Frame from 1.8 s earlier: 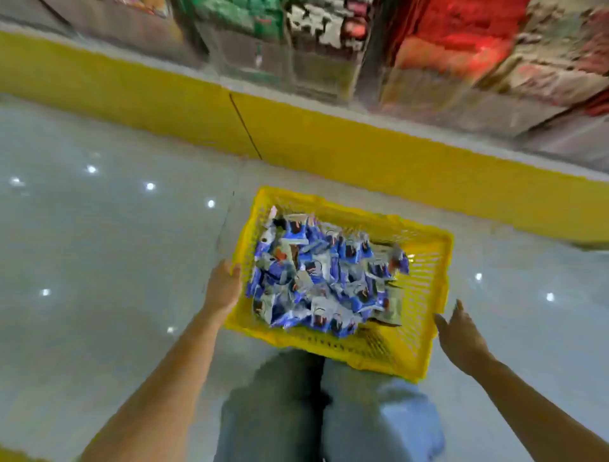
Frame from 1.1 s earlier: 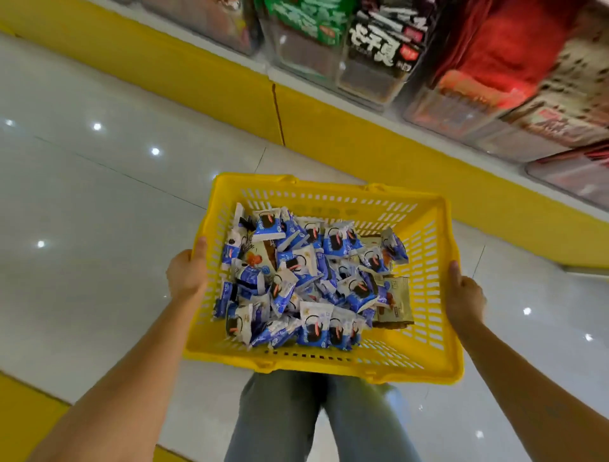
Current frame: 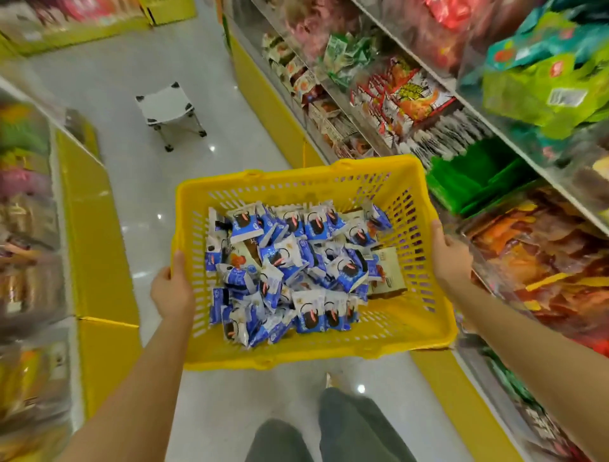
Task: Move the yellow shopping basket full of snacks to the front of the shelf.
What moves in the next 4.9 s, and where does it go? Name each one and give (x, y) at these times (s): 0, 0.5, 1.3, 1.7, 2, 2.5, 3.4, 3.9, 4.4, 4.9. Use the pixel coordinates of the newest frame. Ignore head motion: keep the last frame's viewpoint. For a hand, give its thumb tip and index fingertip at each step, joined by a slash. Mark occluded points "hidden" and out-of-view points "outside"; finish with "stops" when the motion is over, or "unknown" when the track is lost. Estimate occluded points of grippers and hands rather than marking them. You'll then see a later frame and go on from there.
yellow shopping basket: (312, 265) (214, 152) (134, 38) (128, 11) outside outside (184, 3) (194, 38) (208, 81) (213, 89)
left hand: (175, 252)/(188, 271) (97, 156)/(110, 171) (37, 33)/(51, 58) outside/(61, 16) outside/(78, 6) outside outside (183, 13)/(183, 25) (197, 57)/(196, 67) (199, 63)/(198, 69)
right hand: (437, 219)/(430, 256) (300, 92)/(301, 125) outside/(202, 13) outside outside outside outside/(209, 14) (216, 38)/(208, 49) (229, 85)/(221, 92) (235, 98)/(232, 108)

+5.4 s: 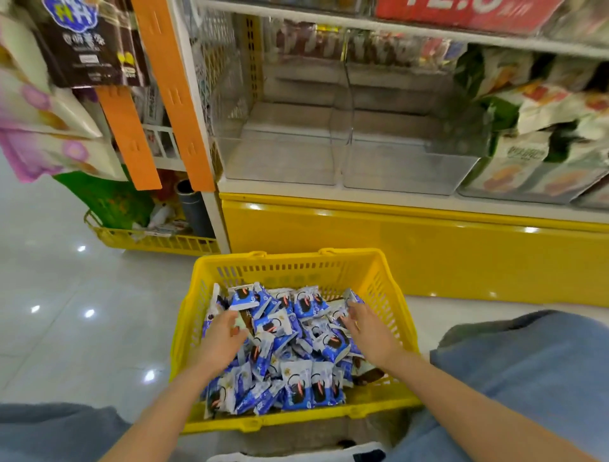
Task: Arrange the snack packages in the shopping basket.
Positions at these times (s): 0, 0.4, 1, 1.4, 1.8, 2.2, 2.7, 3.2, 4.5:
blue and white cookie packet: (244, 296) (244, 296) (244, 296) (244, 296) (244, 296) (244, 296) (244, 297) (244, 303) (257, 299)
blue and white cookie packet: (354, 300) (354, 300) (345, 296) (342, 301) (342, 301) (338, 294) (332, 286) (340, 291) hidden
blue and white cookie packet: (261, 351) (268, 349) (248, 343) (245, 342) (247, 341) (305, 296) (305, 303) stops
left hand: (247, 328)/(239, 312) (279, 360)/(263, 334) (252, 328)/(247, 326) (253, 327)/(239, 328) (254, 327)/(246, 318) (303, 290)/(295, 278) (243, 297)/(230, 295) (249, 311)/(237, 293) (256, 323)/(257, 329)
right hand: (342, 315)/(346, 302) (323, 350)/(337, 353) (339, 300)/(353, 291) (285, 349)/(294, 320) (312, 322)/(315, 307) (327, 283)/(337, 272) (329, 287)/(339, 273) (280, 326)/(298, 313) (331, 322)/(333, 320)

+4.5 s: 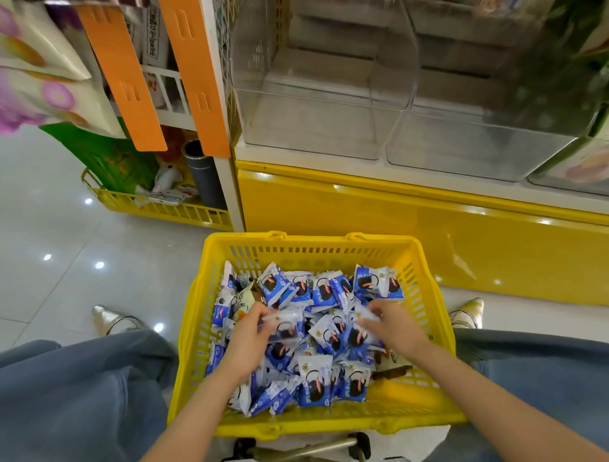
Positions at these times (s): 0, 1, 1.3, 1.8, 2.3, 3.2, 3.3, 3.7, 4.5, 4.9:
blue and white cookie packet: (274, 284) (274, 284) (274, 281) (273, 276) (186, 291) (211, 281) (253, 281) (365, 266) (341, 276) (341, 276)
blue and white cookie packet: hidden hidden hidden hidden hidden (260, 285) (310, 282) (392, 263) (396, 268) (396, 268)
left hand: (274, 316)/(275, 323) (204, 295)/(203, 293) (207, 286)/(208, 288) (200, 282)/(189, 274) (171, 275)/(178, 275) (220, 280)/(214, 270) (261, 278)/(255, 270) (357, 264)/(353, 254) (198, 297)/(199, 305) (203, 285)/(200, 294)
right hand: (358, 319)/(360, 317) (327, 273)/(341, 253) (270, 283)/(293, 276) (277, 279)/(289, 269) (235, 278)/(241, 266) (266, 268)/(276, 272) (312, 259)/(322, 263) (395, 271)/(404, 257) (240, 272)/(248, 264) (245, 255)/(249, 269)

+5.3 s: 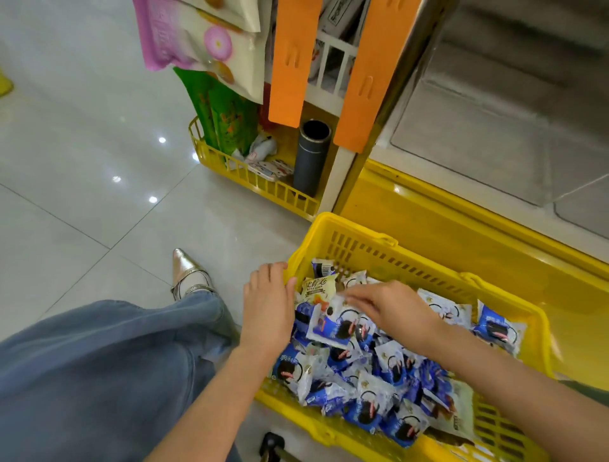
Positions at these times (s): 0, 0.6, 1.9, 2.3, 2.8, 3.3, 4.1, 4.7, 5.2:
blue and white cookie packet: (341, 326) (272, 283) (263, 282) (266, 279) (272, 287) (376, 318) hidden hidden hidden
blue and white cookie packet: hidden (290, 372) (290, 372) (290, 372) (295, 372) (444, 322) (477, 324) (500, 326) (500, 326)
left hand: (294, 275)/(288, 264) (275, 276)/(276, 283) (279, 279)/(276, 272) (278, 274)/(269, 266) (285, 282)/(273, 275) (391, 325)/(371, 308) (445, 295)/(442, 268) (276, 323)/(278, 325) (277, 317)/(274, 326)
right hand: (345, 297)/(334, 289) (325, 286)/(324, 295) (295, 320)/(278, 296) (298, 326)/(311, 298) (292, 376)/(302, 347) (433, 321)/(439, 307) (490, 306)/(485, 289) (293, 362)/(305, 332) (292, 365)/(307, 345)

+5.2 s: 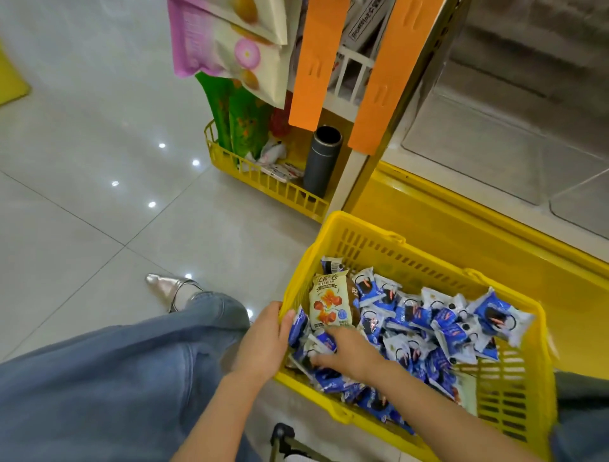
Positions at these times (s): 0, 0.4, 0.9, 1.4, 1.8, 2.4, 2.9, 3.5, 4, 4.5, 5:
blue and white cookie packet: (314, 351) (335, 332) (319, 302) (317, 288) (270, 277) (297, 276) (477, 302) (470, 313) stops
blue and white cookie packet: hidden hidden hidden hidden (294, 327) (354, 316) (497, 306) (502, 314) stops
blue and white cookie packet: hidden hidden hidden hidden hidden hidden hidden hidden (312, 357) (338, 303) (312, 293)
left hand: (294, 307)/(290, 316) (323, 304)/(319, 279) (318, 310)/(312, 292) (296, 280)/(306, 282) (285, 280)/(273, 266) (305, 276)/(298, 268) (487, 307)/(460, 294) (366, 263)/(364, 252) (295, 294)/(295, 308) (339, 301)/(342, 302) (314, 302)/(310, 284)
right hand: (308, 353)/(320, 336) (336, 316)/(341, 302) (341, 298)/(336, 292) (328, 283)/(325, 278) (306, 313)/(308, 298) (349, 316)/(357, 309) (491, 325)/(498, 295) (432, 324)/(423, 305) (322, 356)/(326, 357) (349, 297)/(348, 306) (328, 358)/(334, 358)

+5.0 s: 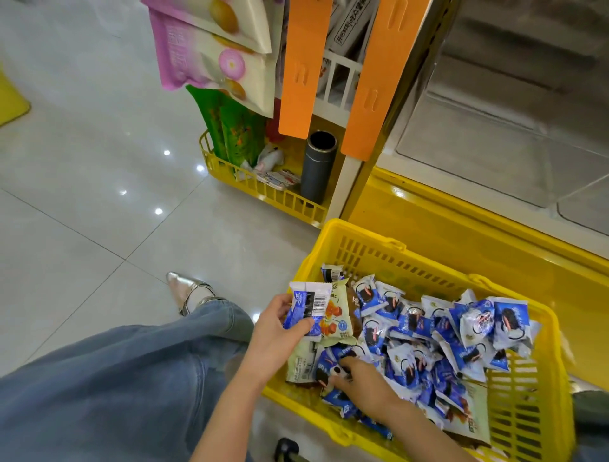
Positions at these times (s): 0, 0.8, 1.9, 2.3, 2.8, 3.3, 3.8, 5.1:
cream and brown snack pouch: (338, 312) (338, 312) (338, 312) (338, 312) (335, 312) (357, 315) (333, 309) (370, 353)
blue and white cookie packet: (308, 308) (316, 306) (416, 365) hidden hidden hidden hidden hidden
blue and white cookie packet: (335, 371) (341, 329) (486, 407) (489, 410) (492, 414) hidden hidden hidden
left hand: (310, 317)/(306, 299) (341, 318)/(335, 299) (455, 400)/(423, 363) (406, 336)/(411, 319) (296, 303)/(292, 311) (314, 308)/(301, 275) (341, 326)/(316, 295) (368, 339)/(353, 316)
right hand: (329, 372)/(335, 371) (353, 335)/(353, 330) (486, 389)/(503, 401) (455, 361)/(442, 339) (338, 321)/(351, 317) (362, 326)/(364, 302) (372, 278)/(364, 265) (403, 336)/(391, 324)

